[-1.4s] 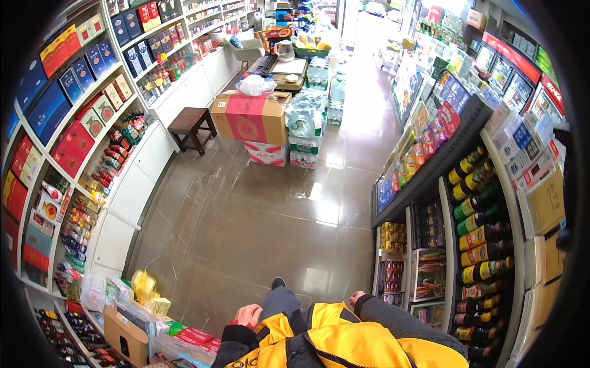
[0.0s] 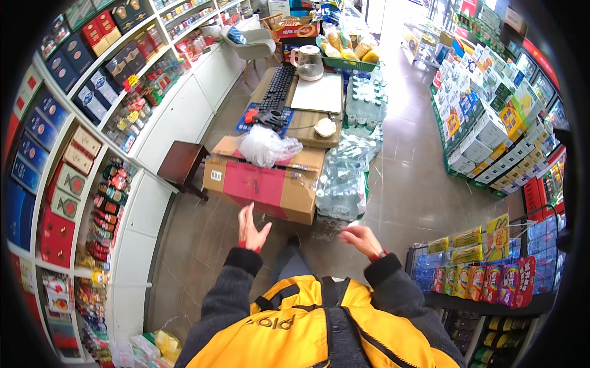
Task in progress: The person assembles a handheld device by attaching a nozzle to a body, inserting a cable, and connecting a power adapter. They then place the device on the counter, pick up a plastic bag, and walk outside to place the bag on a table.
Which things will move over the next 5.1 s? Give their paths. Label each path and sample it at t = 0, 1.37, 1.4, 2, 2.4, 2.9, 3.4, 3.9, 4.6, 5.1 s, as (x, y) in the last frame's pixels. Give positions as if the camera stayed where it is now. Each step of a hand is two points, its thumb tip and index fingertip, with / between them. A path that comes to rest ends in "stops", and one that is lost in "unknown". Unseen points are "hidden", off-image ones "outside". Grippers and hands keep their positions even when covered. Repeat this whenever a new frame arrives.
translucent white plastic bag: (266, 147) (264, 166) (268, 164) (367, 188) (397, 227) (449, 213) (458, 146) (445, 101) (439, 61) (431, 41)
left hand: (270, 225)/(254, 203) (238, 153)/(253, 150) (239, 150)/(254, 148) (340, 185)/(348, 163) (386, 227)/(387, 220) (436, 226)/(451, 195) (456, 147)/(446, 129) (444, 105)/(442, 106) (440, 63)/(438, 62) (433, 42)/(431, 40)
right hand: (346, 234)/(343, 229) (297, 153)/(297, 148) (302, 151)/(302, 146) (377, 204)/(378, 201) (400, 225)/(398, 224) (446, 214)/(444, 210) (455, 152)/(454, 150) (457, 112)/(456, 110) (440, 60)/(443, 57) (432, 40)/(431, 39)

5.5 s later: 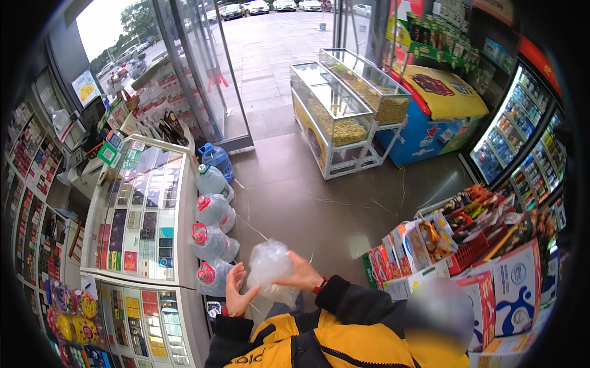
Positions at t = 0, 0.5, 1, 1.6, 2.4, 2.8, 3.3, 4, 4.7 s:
translucent white plastic bag: (271, 267) (296, 142) (268, 91) (293, 65) (268, 57) (260, 57) (229, 51) (198, 61) (173, 71)
left hand: (262, 287)/(244, 264) (293, 148)/(286, 142) (266, 92)/(263, 93) (284, 66)/(283, 70) (238, 79)/(236, 83) (234, 63)/(233, 66) (223, 69)/(222, 72) (196, 66)/(195, 69) (168, 87)/(169, 88)
right hand: (276, 282)/(279, 257) (292, 148)/(301, 137) (269, 90)/(268, 91) (292, 63)/(295, 66) (268, 55)/(270, 58) (260, 56)/(261, 59) (230, 50)/(230, 52) (231, 65)/(235, 65) (174, 71)/(175, 71)

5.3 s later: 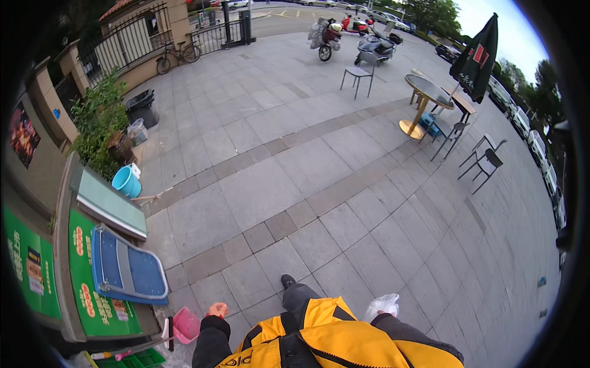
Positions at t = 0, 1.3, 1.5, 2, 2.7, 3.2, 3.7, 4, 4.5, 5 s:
translucent white plastic bag: (383, 307) (275, 148) (272, 128) (282, 98) (327, 77) (364, 79) (402, 87) (419, 95) (433, 110) (422, 84)
left hand: (225, 304)/(225, 304) (176, 182)/(177, 185) (175, 168)/(176, 171) (253, 100)/(256, 104) (319, 81)/(321, 82) (355, 78)/(357, 81) (356, 80)/(354, 81) (357, 80)/(355, 81) (364, 78)/(362, 80) (373, 77)/(372, 78)
right hand: (372, 308)/(384, 306) (270, 149)/(281, 153) (268, 129)/(278, 133) (278, 98)/(286, 101) (320, 73)/(329, 78) (356, 77)/(363, 83) (400, 86)/(406, 91) (418, 93)/(423, 100) (435, 109)/(435, 113) (424, 85)/(425, 88)

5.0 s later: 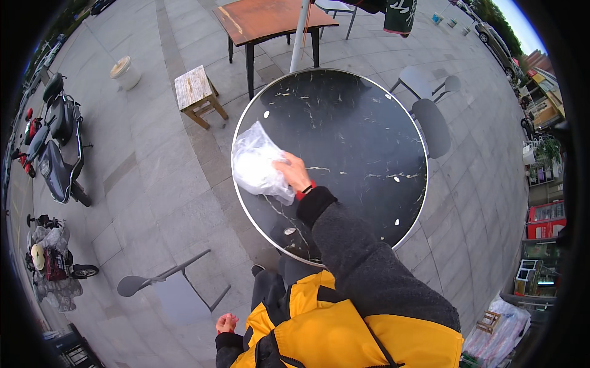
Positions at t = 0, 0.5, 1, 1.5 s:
translucent white plastic bag: (259, 164) (327, 140) (265, 135) (391, 118)
left hand: (227, 313)/(229, 314) (229, 309)/(232, 310) (222, 305)/(224, 306) (236, 324)/(230, 318)
right hand: (274, 164)/(274, 154) (336, 142)/(337, 138) (281, 137)/(281, 131) (401, 120)/(402, 122)

